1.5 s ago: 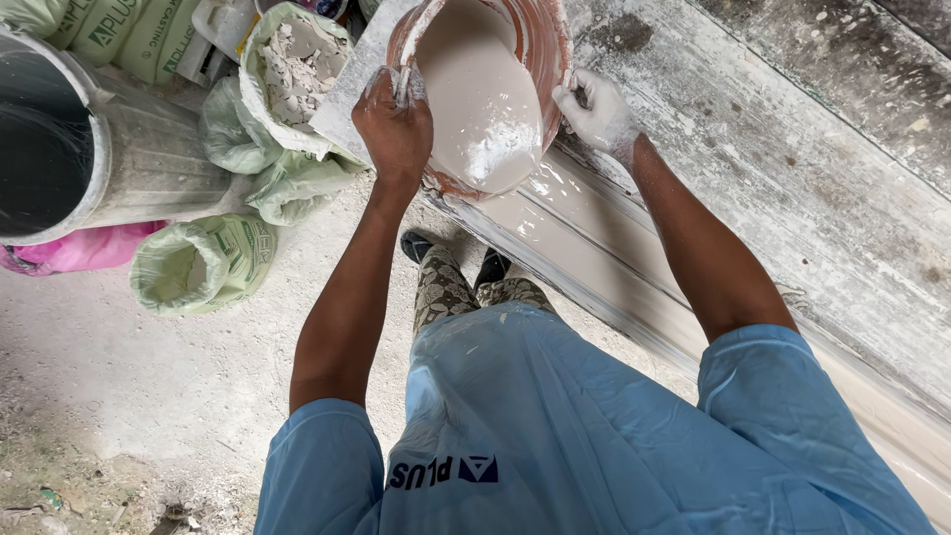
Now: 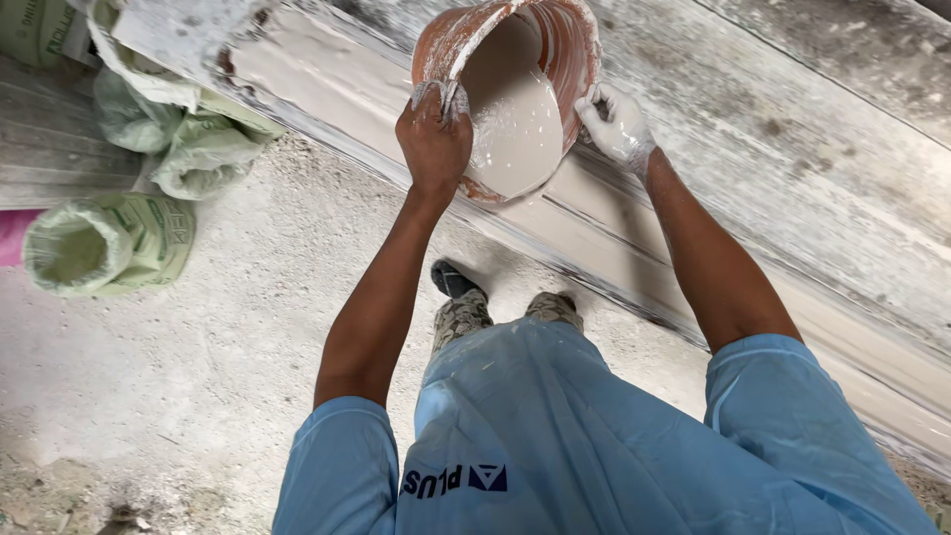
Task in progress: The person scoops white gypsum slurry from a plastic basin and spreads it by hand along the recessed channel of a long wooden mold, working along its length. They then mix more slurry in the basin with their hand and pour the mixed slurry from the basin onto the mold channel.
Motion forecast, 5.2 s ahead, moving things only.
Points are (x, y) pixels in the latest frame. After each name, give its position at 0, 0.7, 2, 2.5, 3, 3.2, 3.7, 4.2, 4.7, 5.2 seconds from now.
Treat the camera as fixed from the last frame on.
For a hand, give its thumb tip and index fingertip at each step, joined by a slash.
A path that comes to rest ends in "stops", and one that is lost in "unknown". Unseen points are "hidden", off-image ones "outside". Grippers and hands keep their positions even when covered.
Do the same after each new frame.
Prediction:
orange plastic basin: (505, 92) (699, 207) outside outside outside outside outside outside outside outside
left hand: (457, 107)/(439, 81) (663, 226)/(659, 208) outside outside outside outside outside outside outside outside
right hand: (575, 97)/(579, 107) (752, 203)/(749, 210) outside outside outside outside outside outside outside outside

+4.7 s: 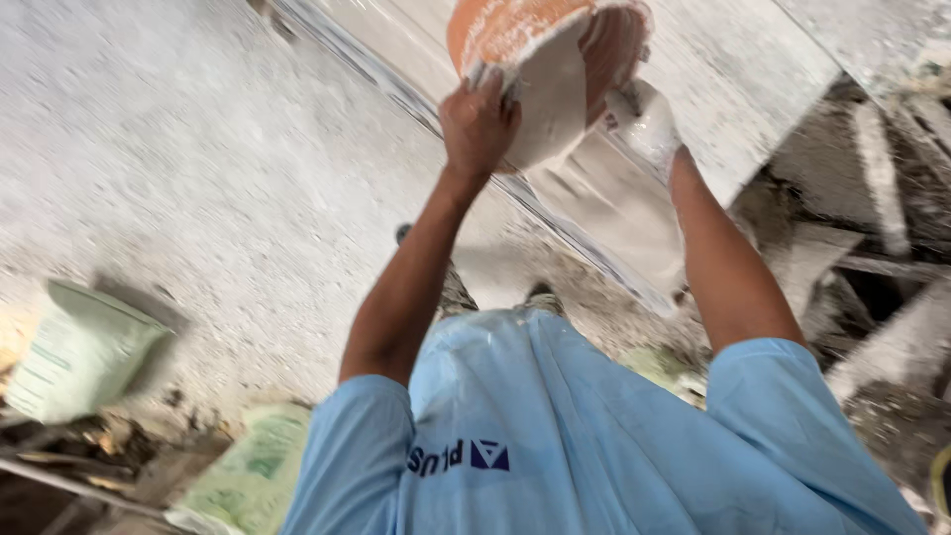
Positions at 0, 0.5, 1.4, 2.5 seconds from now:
orange plastic basin: (548, 71) outside outside outside
left hand: (522, 91)/(512, 60) outside outside outside
right hand: (598, 76)/(595, 83) outside outside outside

